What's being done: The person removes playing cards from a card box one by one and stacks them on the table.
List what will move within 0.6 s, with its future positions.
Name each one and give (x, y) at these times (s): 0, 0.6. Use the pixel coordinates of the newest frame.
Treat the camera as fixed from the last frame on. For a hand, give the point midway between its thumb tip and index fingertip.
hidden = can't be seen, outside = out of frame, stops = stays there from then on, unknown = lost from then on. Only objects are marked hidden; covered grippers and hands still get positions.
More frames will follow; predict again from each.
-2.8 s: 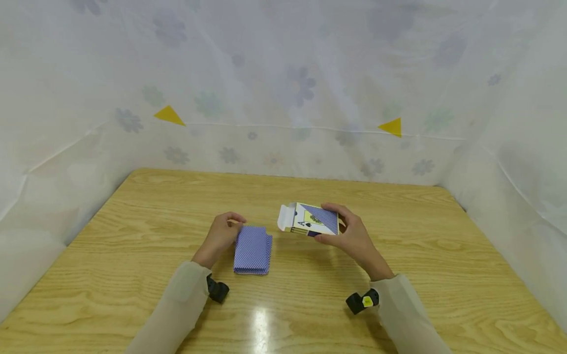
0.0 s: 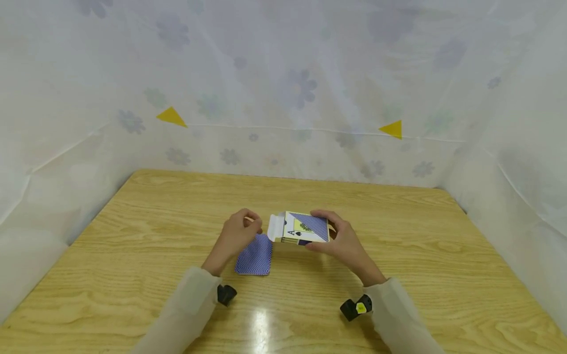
left hand: (264, 221) (277, 229)

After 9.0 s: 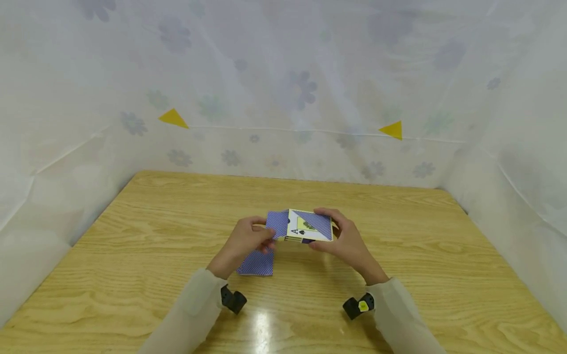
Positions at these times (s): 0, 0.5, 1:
blue-backed playing card: (278, 223) (280, 216) (277, 211)
left hand: (277, 227) (270, 219) (263, 213)

